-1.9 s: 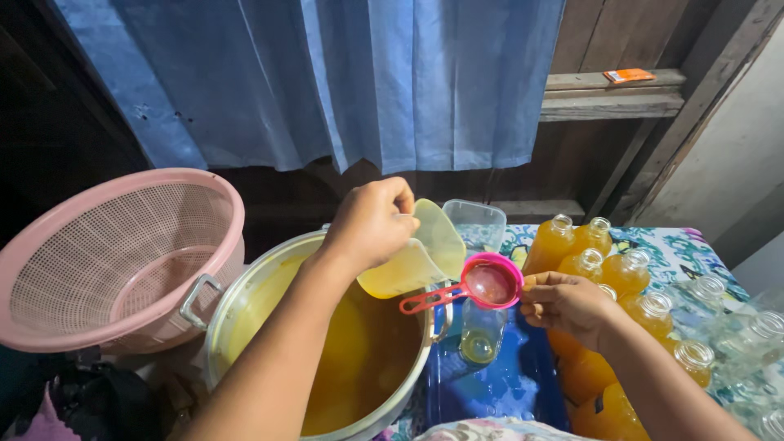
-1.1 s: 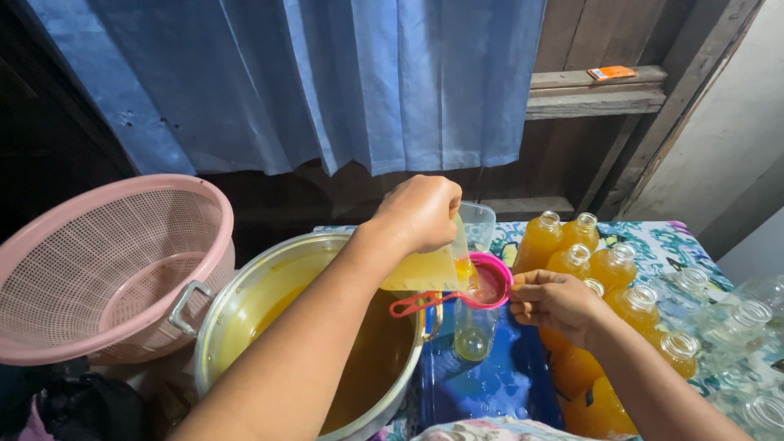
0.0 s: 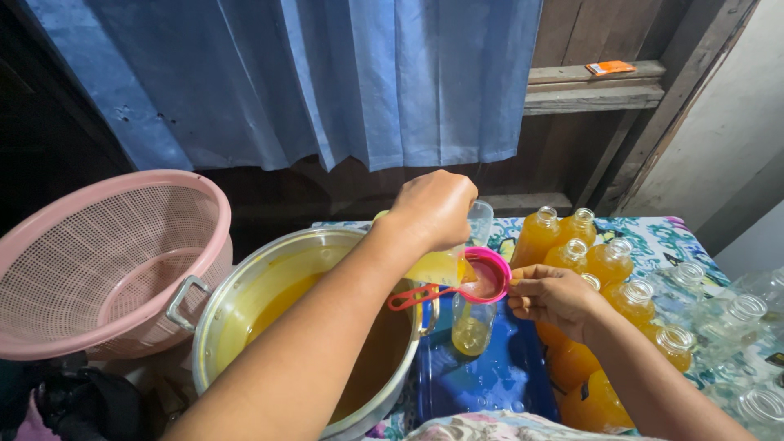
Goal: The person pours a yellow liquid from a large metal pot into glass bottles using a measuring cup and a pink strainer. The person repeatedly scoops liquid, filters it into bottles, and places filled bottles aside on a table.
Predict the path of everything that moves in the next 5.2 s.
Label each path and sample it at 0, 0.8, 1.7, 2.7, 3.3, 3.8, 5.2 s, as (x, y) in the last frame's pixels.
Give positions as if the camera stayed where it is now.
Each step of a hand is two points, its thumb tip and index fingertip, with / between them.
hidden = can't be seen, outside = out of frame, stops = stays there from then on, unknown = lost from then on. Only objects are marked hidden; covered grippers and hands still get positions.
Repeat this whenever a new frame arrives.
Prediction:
translucent plastic measuring cup: (429, 258) (421, 224) (350, 247) (286, 316) (289, 320) (298, 324) (363, 250)
left hand: (456, 218)/(464, 211) (489, 230)/(492, 231) (328, 224)/(322, 225) (313, 326)/(311, 303) (313, 332)/(316, 310) (323, 337)/(325, 315) (337, 222)/(333, 225)

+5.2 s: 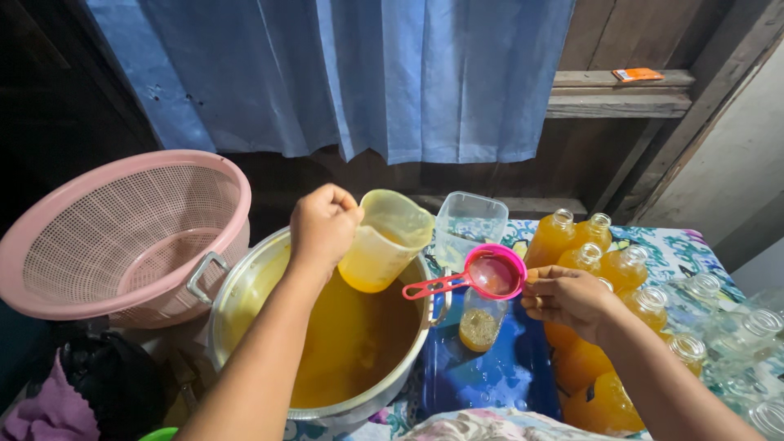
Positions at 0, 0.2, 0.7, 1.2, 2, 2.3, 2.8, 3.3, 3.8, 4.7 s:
translucent plastic measuring cup: (383, 241) (404, 233) (429, 244) (444, 252) (448, 253) (449, 253) (447, 251) (446, 250) (441, 241) (440, 219)
left hand: (360, 212)/(356, 215) (382, 199)/(377, 200) (426, 201)/(425, 198) (443, 211)/(447, 212) (452, 216)/(456, 215) (455, 216)/(461, 213) (459, 215)/(466, 213) (466, 221)/(474, 217) (478, 223)/(488, 216) (501, 232)/(508, 236)

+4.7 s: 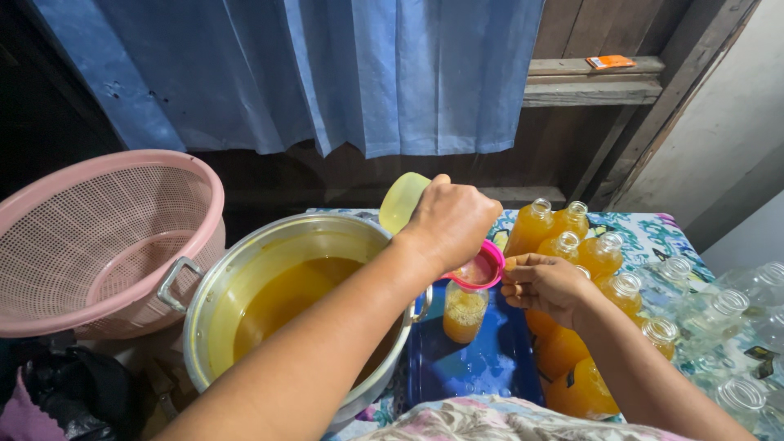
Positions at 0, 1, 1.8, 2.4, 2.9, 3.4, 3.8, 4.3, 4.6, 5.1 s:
translucent plastic measuring cup: (414, 211) (451, 221) (324, 261) (286, 294) (281, 301) (287, 307) (316, 314) (338, 281) (361, 231) (408, 236)
left hand: (475, 222)/(482, 226) (450, 191)/(450, 185) (306, 249)/(304, 244) (301, 300)/(308, 286) (305, 321)/(307, 294) (308, 321)/(314, 300) (311, 306)/(306, 302) (309, 252)/(316, 255) (339, 195)/(333, 197) (411, 186)/(402, 185)

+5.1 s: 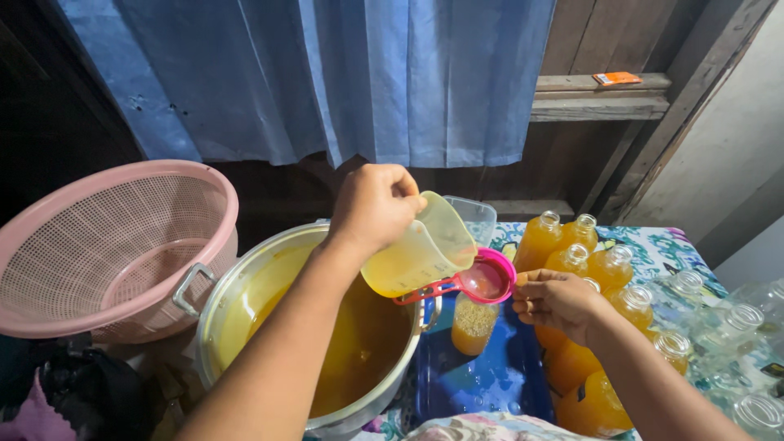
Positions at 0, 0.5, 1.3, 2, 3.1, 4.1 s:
translucent plastic measuring cup: (419, 249) (429, 252) (435, 255) (434, 255) (425, 238) (439, 227)
left hand: (423, 200)/(414, 199) (446, 209)/(441, 209) (453, 213)/(456, 212) (460, 214)/(465, 212) (477, 218)/(483, 218) (440, 193)/(432, 192)

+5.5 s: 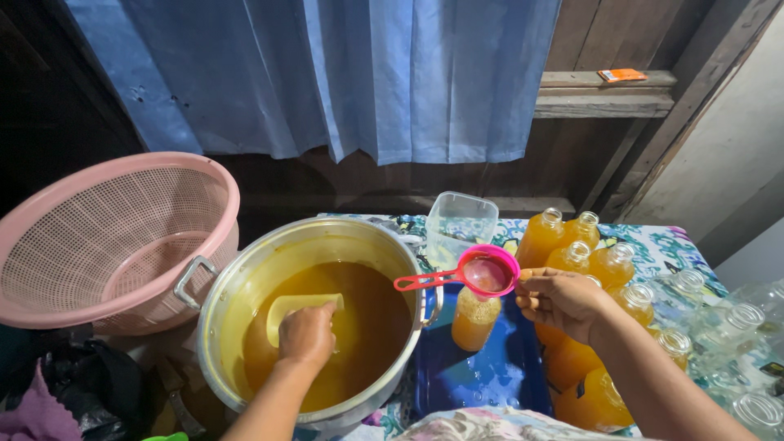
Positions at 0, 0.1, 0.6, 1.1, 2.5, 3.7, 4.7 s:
translucent plastic measuring cup: (303, 316) (311, 321) (341, 293) (386, 234) (447, 250) (445, 245) (465, 232)
left hand: (324, 326)/(335, 310) (328, 320)/(334, 312) (315, 261)/(323, 262) (375, 189)/(375, 185) (470, 213)/(478, 211) (484, 221)/(493, 222) (467, 201)/(467, 196)

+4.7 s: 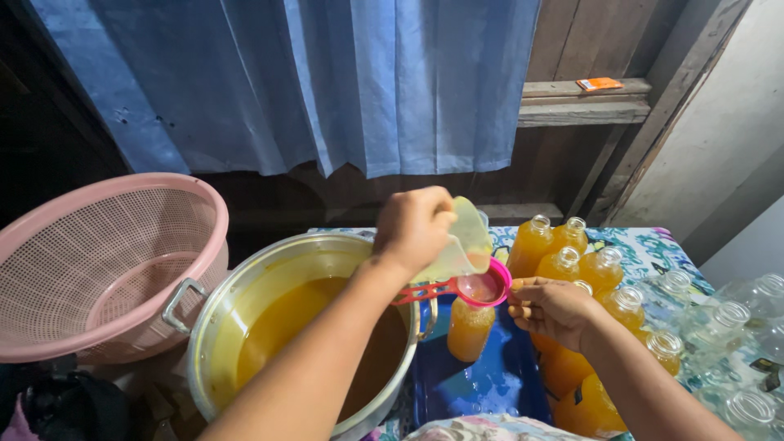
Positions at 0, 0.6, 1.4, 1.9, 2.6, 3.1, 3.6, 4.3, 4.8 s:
translucent plastic measuring cup: (451, 243) (315, 277) (300, 329) (340, 296) (418, 258) (438, 261) (436, 261) (443, 257) (411, 237)
left hand: (452, 211)/(452, 207) (298, 258)/(297, 256) (320, 332)/(328, 324) (314, 265)/(323, 267) (420, 214)/(428, 208) (457, 222)/(466, 219) (459, 226)/(468, 224) (451, 217)/(463, 216) (376, 202)/(379, 200)

